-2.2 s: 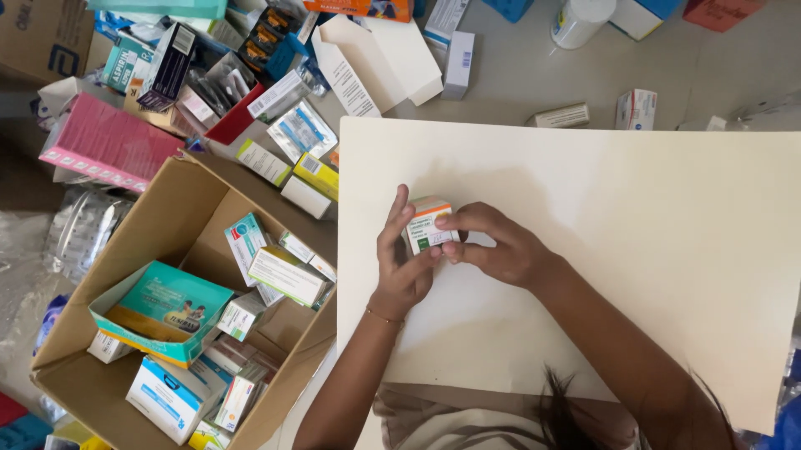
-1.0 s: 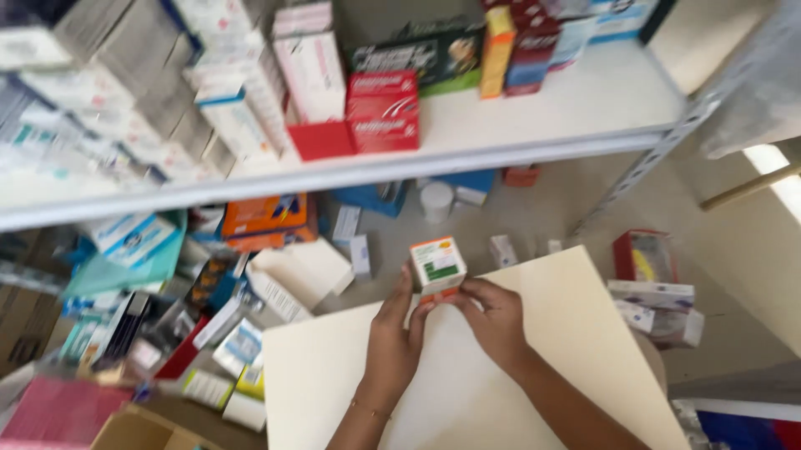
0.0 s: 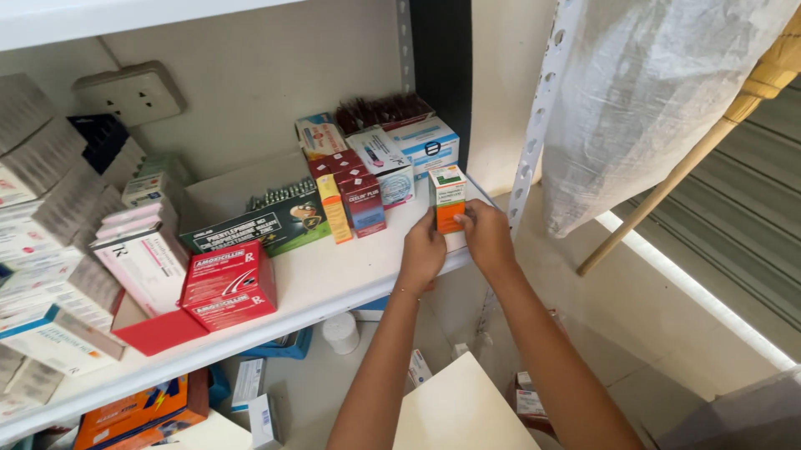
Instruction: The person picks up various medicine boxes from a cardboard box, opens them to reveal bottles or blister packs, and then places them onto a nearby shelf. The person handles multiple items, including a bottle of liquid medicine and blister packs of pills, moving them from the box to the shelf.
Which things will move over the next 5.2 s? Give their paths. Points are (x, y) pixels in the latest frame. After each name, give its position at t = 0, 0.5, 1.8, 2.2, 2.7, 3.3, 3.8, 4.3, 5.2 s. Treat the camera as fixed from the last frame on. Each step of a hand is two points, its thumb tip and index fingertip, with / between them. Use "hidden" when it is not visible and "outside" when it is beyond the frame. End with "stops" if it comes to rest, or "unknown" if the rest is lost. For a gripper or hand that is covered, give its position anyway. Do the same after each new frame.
small orange, white and green medicine box: (447, 199) (436, 173) (428, 144) (372, 181) hidden hidden hidden hidden hidden
left hand: (437, 231)/(436, 204) (439, 210)/(423, 187) (438, 181)/(426, 165) (398, 273)/(390, 248) outside outside outside outside outside
right hand: (457, 215)/(462, 208) (453, 192)/(449, 182) (439, 167)/(441, 155) (470, 251)/(472, 233) (368, 414)/(360, 395) outside outside outside outside

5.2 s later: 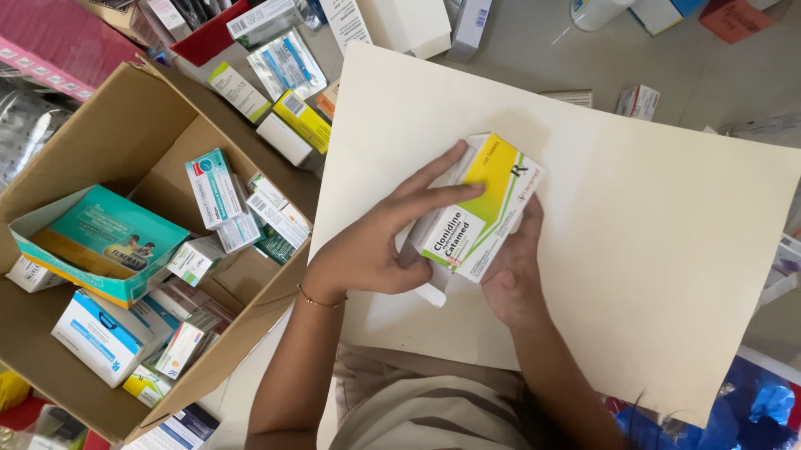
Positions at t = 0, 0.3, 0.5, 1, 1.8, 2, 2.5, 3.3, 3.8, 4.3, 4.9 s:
yellow and white Clonidine box: (479, 209) (512, 202) (526, 194) (542, 192) (559, 208) (575, 203) (594, 188) (574, 192) (565, 204) (575, 207) (584, 213)
green and silver blister packs: hidden hidden hidden (495, 218) (481, 207) (477, 204) (518, 200) (512, 227) (506, 220) (481, 221) (495, 219)
left hand: (420, 268)/(480, 195) (453, 246)/(483, 169) (464, 231)/(473, 215) (497, 248)/(479, 243) (489, 229)/(486, 214) (498, 220)/(502, 194) (492, 217)/(487, 203) (472, 253)/(477, 247) (474, 240)/(476, 214) (468, 239)/(472, 221) (498, 226)/(506, 202)
right hand: (499, 270)/(521, 185) (519, 229)/(558, 176) (536, 221)/(561, 184) (557, 220)/(581, 186) (530, 238)/(652, 233) (545, 234)/(669, 225) (597, 218)/(631, 186) (595, 219)/(589, 182) (584, 225)/(593, 195) (562, 238)/(638, 214) (562, 245)/(641, 227)

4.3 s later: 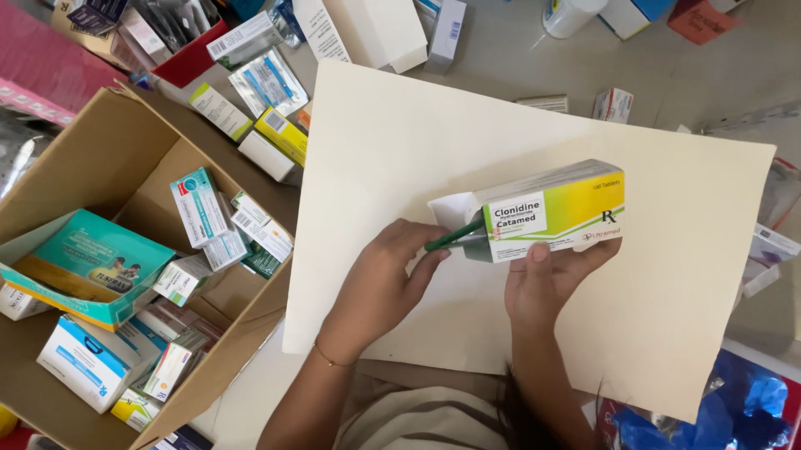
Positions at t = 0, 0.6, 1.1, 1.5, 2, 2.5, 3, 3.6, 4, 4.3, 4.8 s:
yellow and white Clonidine box: (551, 212) (559, 218) (564, 221) (539, 214) (533, 215) (525, 227) (561, 214) (574, 235) (574, 232) (581, 205) (548, 212)
green and silver blister packs: (456, 235) (469, 232) (473, 234) (460, 213) (457, 216) (463, 226) (468, 235) (477, 240) (476, 243) (476, 228) (477, 221)
left hand: (443, 254)/(446, 235) (472, 239)/(479, 214) (484, 243)/(496, 224) (469, 223)/(475, 203) (468, 228)/(481, 205) (437, 206)/(472, 192) (451, 213)/(461, 221) (468, 237)/(482, 209) (474, 236)/(487, 222) (466, 231)/(469, 215) (473, 229)/(465, 197)
right hand: (539, 246)/(614, 215) (539, 253)/(618, 229) (537, 249)/(625, 238) (522, 242)/(614, 228) (516, 246)/(613, 232) (504, 262)/(602, 234) (547, 249)/(654, 230) (562, 264)/(687, 244) (561, 265)/(679, 244) (573, 240)/(653, 207) (551, 236)/(579, 207)

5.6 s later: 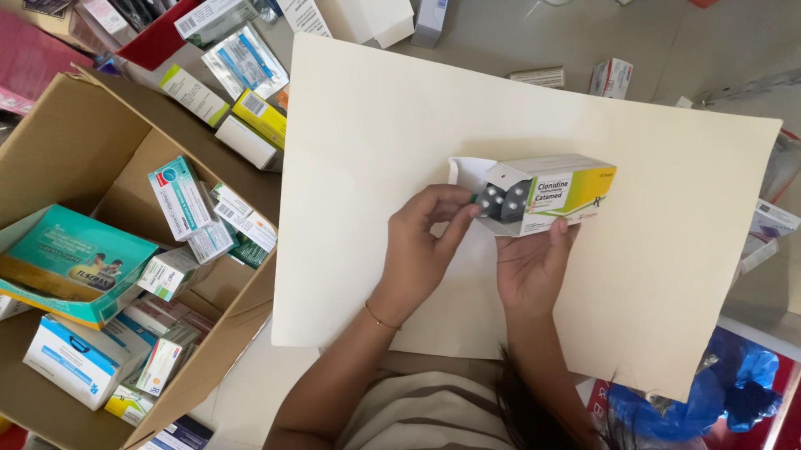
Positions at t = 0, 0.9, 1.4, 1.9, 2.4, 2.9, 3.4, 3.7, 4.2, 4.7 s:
yellow and white Clonidine box: (554, 195) (552, 198) (542, 203) (544, 201) (557, 201) (560, 204) (535, 200) (551, 183) (744, 139) outside
left hand: (476, 210)/(467, 193) (474, 238)/(475, 191) (478, 219)/(448, 168) (471, 214)/(462, 169) (475, 236)/(472, 172) (486, 236)/(488, 180) (484, 222)/(478, 173) (505, 212)/(498, 165) (681, 155)/(700, 96) outside
right hand: (562, 220)/(565, 187) (550, 225)/(584, 195) (535, 231)/(582, 200) (531, 227)/(590, 208) (540, 228)/(597, 209) (537, 230)/(595, 215) (563, 237)/(569, 230) (588, 220)/(590, 207) (751, 188)/(786, 163) outside

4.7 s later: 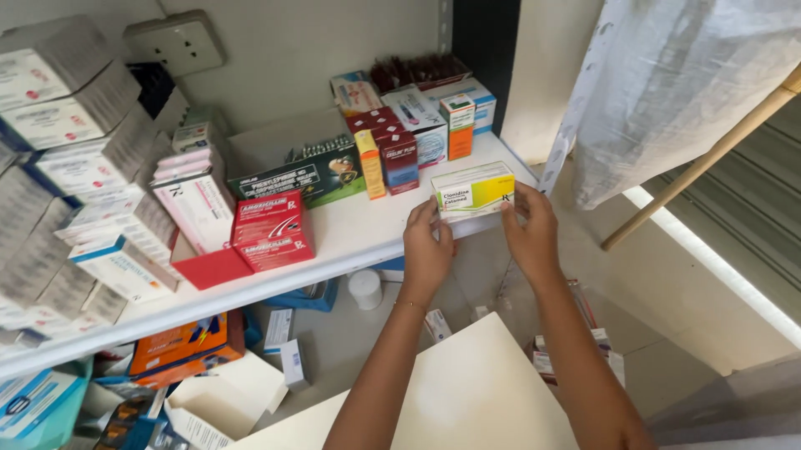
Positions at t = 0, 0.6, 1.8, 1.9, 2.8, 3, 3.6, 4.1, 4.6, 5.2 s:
yellow and white Clonidine box: (473, 193) (477, 160) (491, 134) (491, 136) (478, 110) (478, 108) (478, 104) (471, 109) hidden hidden
left hand: (442, 220)/(436, 196) (442, 189)/(442, 160) (473, 153)/(465, 123) (474, 164)/(471, 143) (465, 163)/(462, 134) (468, 160)/(464, 132) (473, 153)/(464, 128) (467, 190)/(469, 149) outside outside
right hand: (505, 203)/(514, 182) (487, 186)/(514, 156) (493, 172)/(509, 140) (493, 174)/(512, 142) (485, 149)/(496, 125) (483, 148)/(497, 123) (483, 144)/(496, 111) (478, 147)/(475, 124) (272, 404)/(254, 389) outside

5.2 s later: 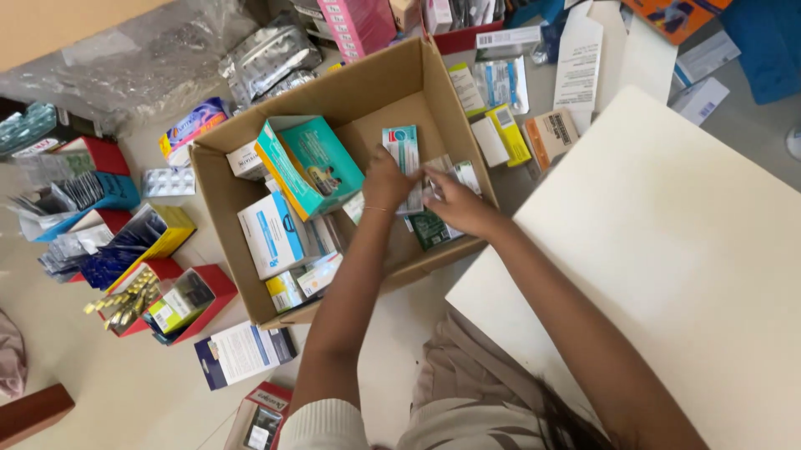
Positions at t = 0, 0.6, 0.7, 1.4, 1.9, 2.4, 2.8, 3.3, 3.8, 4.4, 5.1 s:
teal and white Difflam box: (402, 162) (409, 179) (462, 213) (686, 320) (693, 319) (704, 321) (682, 321) (687, 325) (683, 313) (711, 324) (687, 300)
left hand: (422, 171)/(372, 143) (391, 228)/(369, 165) (428, 261)/(417, 184) (657, 303)/(670, 266) (676, 299)/(686, 260) (685, 304)/(699, 260) (676, 298)/(691, 261) (680, 296)/(683, 261) (680, 277)/(682, 247) (755, 315)/(715, 286) (727, 364)/(710, 257)
right hand: (419, 197)/(416, 174) (546, 188)/(544, 153) (602, 207)/(601, 156) (765, 366)/(756, 345) (765, 381)/(770, 364) (777, 376)/(782, 354) (740, 382)/(746, 358) (765, 379)/(750, 359) (771, 371)/(746, 353) (750, 369)/(760, 364) (749, 364)/(773, 340)

